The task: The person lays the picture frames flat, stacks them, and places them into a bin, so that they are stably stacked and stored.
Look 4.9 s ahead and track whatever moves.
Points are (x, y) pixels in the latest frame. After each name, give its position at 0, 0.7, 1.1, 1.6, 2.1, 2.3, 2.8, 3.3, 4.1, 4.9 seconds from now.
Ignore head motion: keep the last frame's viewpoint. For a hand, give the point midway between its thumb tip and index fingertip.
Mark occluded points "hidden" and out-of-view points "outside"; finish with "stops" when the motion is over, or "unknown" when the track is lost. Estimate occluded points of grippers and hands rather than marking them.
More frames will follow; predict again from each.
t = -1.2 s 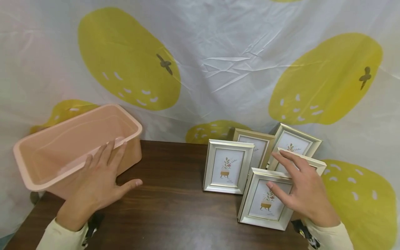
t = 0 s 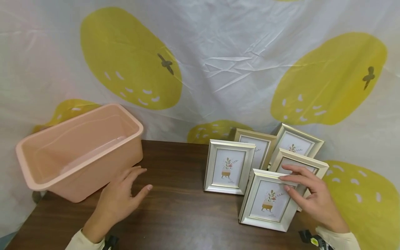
silver-white picture frame: (269, 201) (262, 206) (259, 205) (257, 208) (243, 210) (237, 210) (230, 207) (228, 204) (220, 201) (218, 200)
left hand: (155, 174) (168, 184) (176, 189) (190, 193) (203, 199) (205, 198) (207, 193) (206, 194) (197, 193) (187, 191)
right hand: (280, 181) (275, 190) (271, 188) (272, 190) (263, 191) (258, 189) (253, 183) (252, 180) (245, 177) (245, 181)

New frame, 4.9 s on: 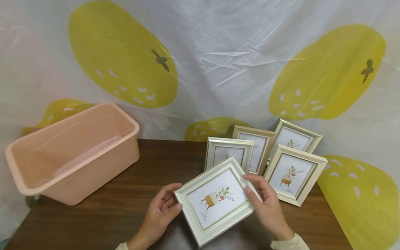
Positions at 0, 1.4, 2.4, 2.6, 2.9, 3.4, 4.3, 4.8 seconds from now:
silver-white picture frame: (217, 199) (205, 208) (201, 219) stops
left hand: (185, 191) (179, 197) (177, 201) (178, 201) (178, 200) (177, 200) (177, 203) (177, 203)
right hand: (244, 179) (234, 194) (228, 205) (228, 206) (227, 206) (226, 206) (230, 190) (240, 166)

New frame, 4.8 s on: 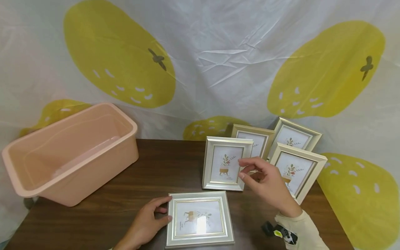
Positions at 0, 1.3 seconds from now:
right hand: (239, 166) (236, 147)

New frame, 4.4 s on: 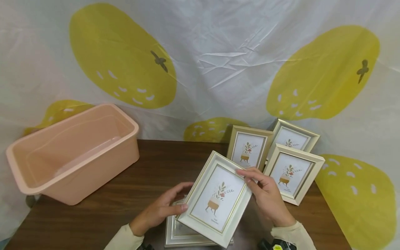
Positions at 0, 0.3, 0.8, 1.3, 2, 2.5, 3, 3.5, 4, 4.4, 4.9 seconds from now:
silver-white picture frame: (217, 198) (216, 196) (216, 189) (215, 188) (209, 184) (207, 190) (204, 196) (203, 202) (201, 206) (199, 211) (198, 212)
left hand: (195, 190) (193, 189) (190, 192) (190, 191) (187, 187) (181, 185) (179, 186) (178, 188) (179, 192) (177, 195) (175, 197)
right hand: (240, 172) (238, 171) (240, 168) (241, 169) (238, 174) (231, 180) (231, 183) (229, 192) (227, 196) (226, 198) (226, 200)

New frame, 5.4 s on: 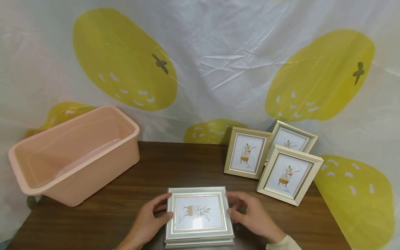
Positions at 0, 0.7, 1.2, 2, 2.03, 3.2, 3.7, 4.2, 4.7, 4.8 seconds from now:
cream picture frame: (288, 174) (288, 174) (288, 174) (288, 174) (288, 174) (287, 175) (276, 176) (274, 178) (270, 180) (267, 180)
right hand: (227, 198) (245, 177) (270, 161) (297, 151) (297, 151) (299, 162) (291, 165) (288, 166) stops

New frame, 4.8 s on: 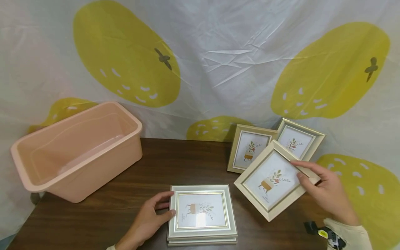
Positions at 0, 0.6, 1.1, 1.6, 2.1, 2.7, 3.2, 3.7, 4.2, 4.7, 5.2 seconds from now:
cream picture frame: (273, 180) (257, 180) (245, 185) (235, 194) (231, 200) (231, 194) (224, 193) (221, 189) (218, 185) (213, 189) (209, 198)
left hand: (180, 197) (181, 189) (195, 183) (205, 182) (209, 183) (207, 183) (200, 183) (192, 184) (193, 187) (188, 187) (182, 189)
right hand: (292, 166) (279, 165) (269, 168) (257, 173) (255, 176) (256, 171) (249, 172) (247, 172) (245, 174) (239, 178) (237, 185)

